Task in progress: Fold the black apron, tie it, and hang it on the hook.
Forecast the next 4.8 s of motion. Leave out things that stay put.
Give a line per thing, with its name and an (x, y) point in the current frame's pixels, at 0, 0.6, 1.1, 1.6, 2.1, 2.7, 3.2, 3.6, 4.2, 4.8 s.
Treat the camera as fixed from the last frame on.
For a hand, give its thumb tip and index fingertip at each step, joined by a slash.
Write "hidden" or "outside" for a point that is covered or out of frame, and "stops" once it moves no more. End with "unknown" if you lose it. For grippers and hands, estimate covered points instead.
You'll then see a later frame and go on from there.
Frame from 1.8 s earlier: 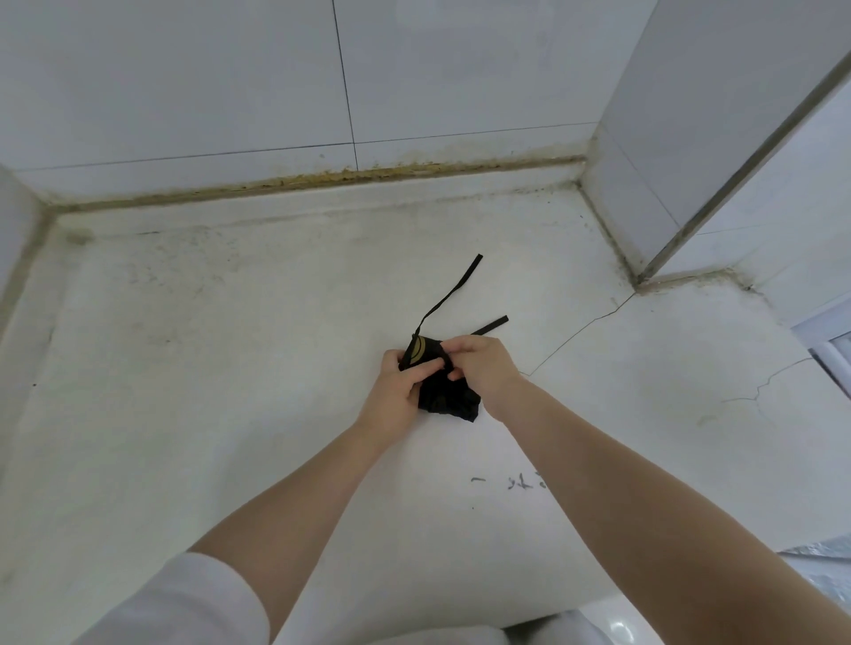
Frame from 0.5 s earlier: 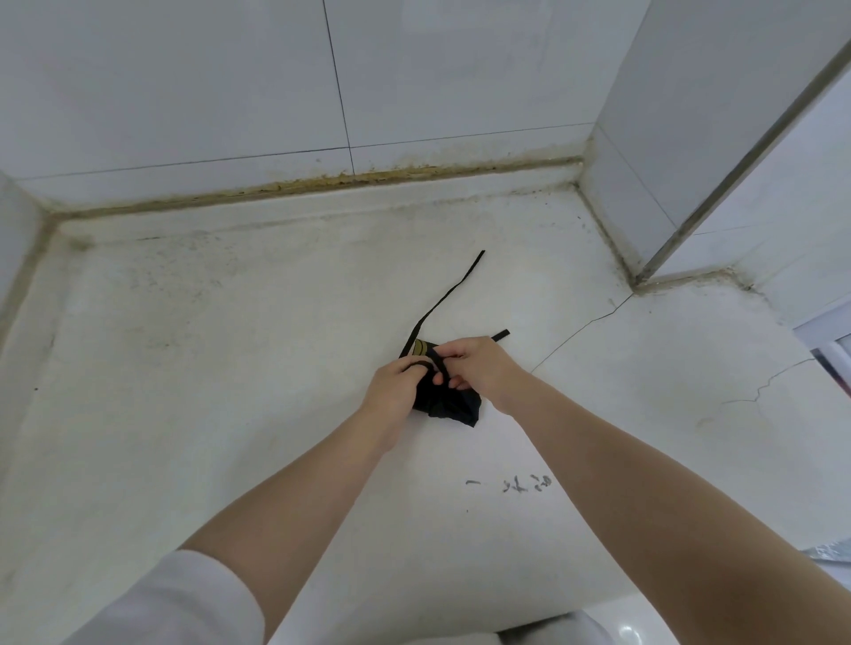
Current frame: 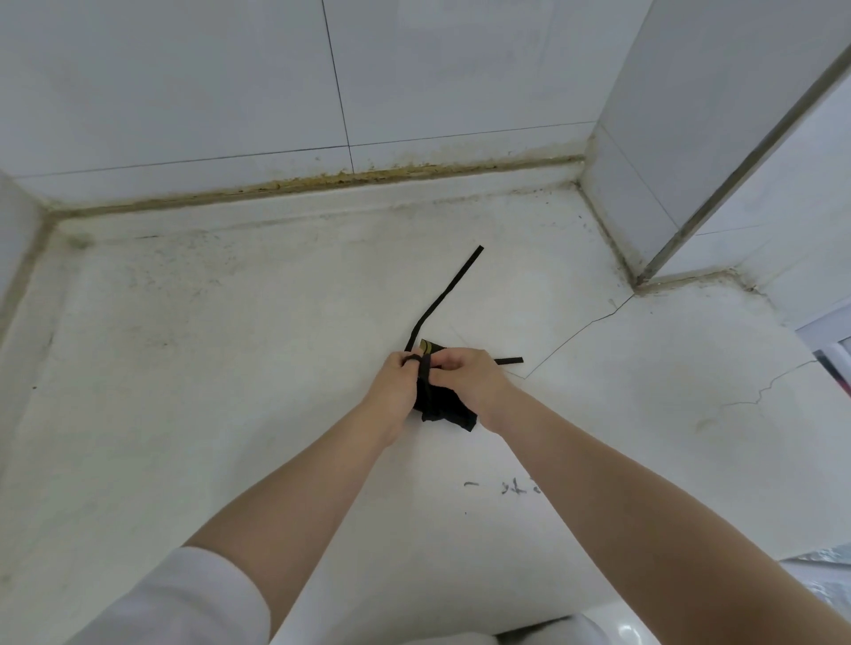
black apron with yellow print: (440, 391) (444, 382) (440, 376) (435, 381) (442, 373) (437, 342) (455, 396) (468, 390) (461, 393) (451, 394)
left hand: (416, 357)/(424, 355) (431, 385)/(428, 364) (413, 379)/(405, 353) (427, 386)/(421, 342) (427, 382)/(411, 358) (392, 343)/(422, 310) (446, 377)/(456, 364) (473, 376)/(478, 394) (452, 356)/(476, 376) (441, 351)/(454, 367)
right hand: (424, 375)/(418, 367) (449, 353)/(447, 363) (548, 359)/(554, 368) (443, 380)/(439, 337) (466, 354)/(487, 373) (472, 349)/(470, 334) (485, 385)/(478, 394) (465, 369)/(449, 378) (479, 353)/(462, 353) (468, 373)/(477, 378)

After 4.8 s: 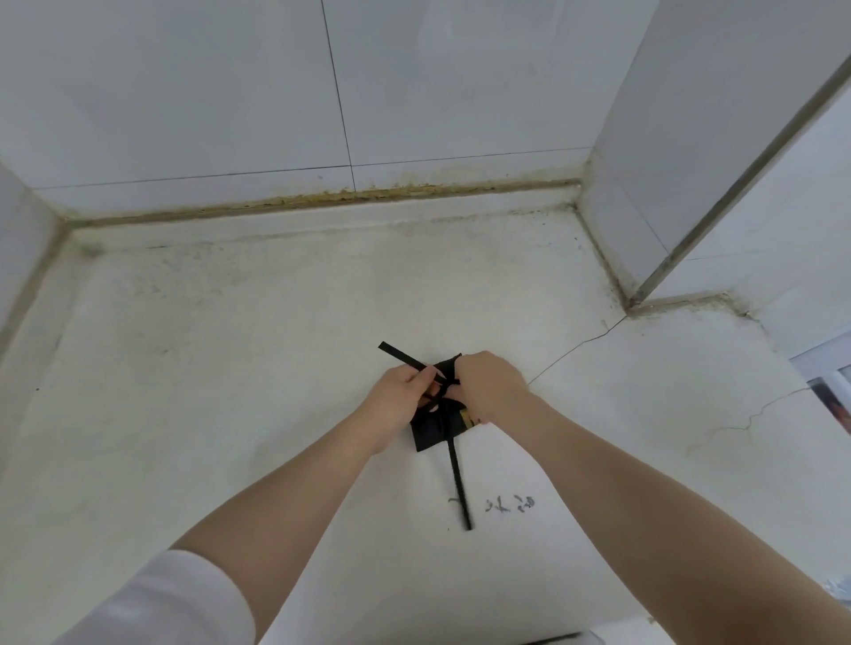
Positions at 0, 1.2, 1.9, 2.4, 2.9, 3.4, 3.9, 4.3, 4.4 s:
black apron with yellow print: (440, 410) (455, 408) (460, 403) (462, 406) (474, 417) (490, 428) (505, 426) (517, 428) (517, 431)
left hand: (431, 366)/(443, 382) (454, 414)/(456, 427) (451, 389)/(455, 382) (445, 375)/(439, 398) (447, 377)/(445, 399) (498, 388)/(502, 404) (505, 401)/(506, 413) (520, 407)/(500, 427) (525, 396)/(506, 420)
right hand: (458, 389)/(466, 394) (468, 397)/(470, 408) (477, 389)/(464, 371) (499, 331)/(496, 327) (489, 385)/(473, 392) (503, 363)/(489, 370) (552, 381)/(526, 365) (517, 361)/(500, 357) (507, 363)/(489, 360)

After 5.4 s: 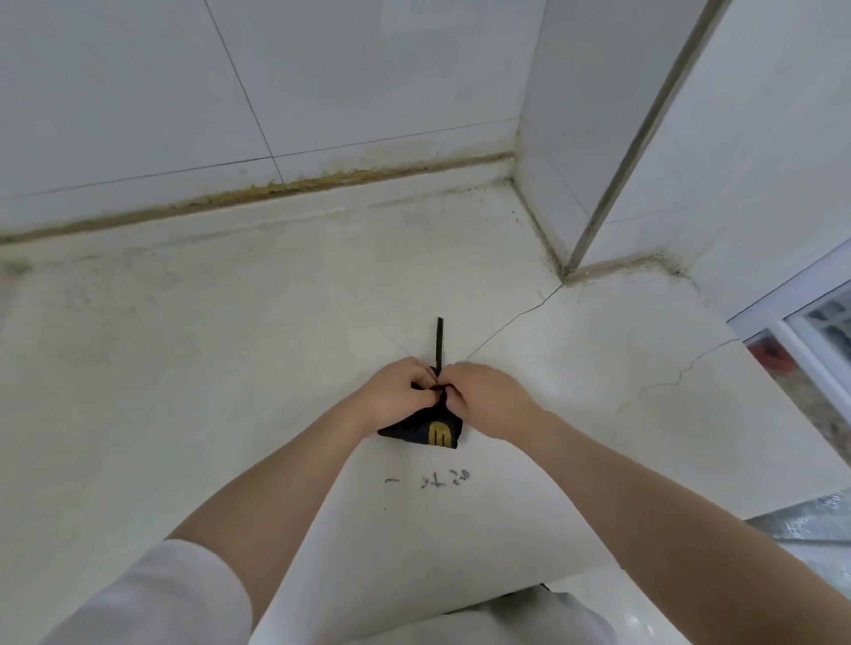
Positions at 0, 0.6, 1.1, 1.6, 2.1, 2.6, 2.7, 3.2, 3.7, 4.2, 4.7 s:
black apron with yellow print: (427, 419) (430, 402) (436, 397) (459, 389) (457, 408) (475, 382) (489, 375) (787, 246) outside outside outside
left hand: (435, 393)/(432, 401) (445, 390)/(441, 385) (406, 377)/(412, 377) (443, 356)/(461, 342) (432, 361)/(455, 358) (501, 306)/(502, 318) (516, 293)/(519, 309) (813, 277)/(811, 197) unknown
right hand: (448, 390)/(446, 386) (458, 392)/(454, 392) (498, 383)/(476, 381) (486, 359)/(490, 377) (496, 363)/(510, 370) (507, 336)/(494, 295) (523, 310)/(511, 275) (849, 136)/outside unknown

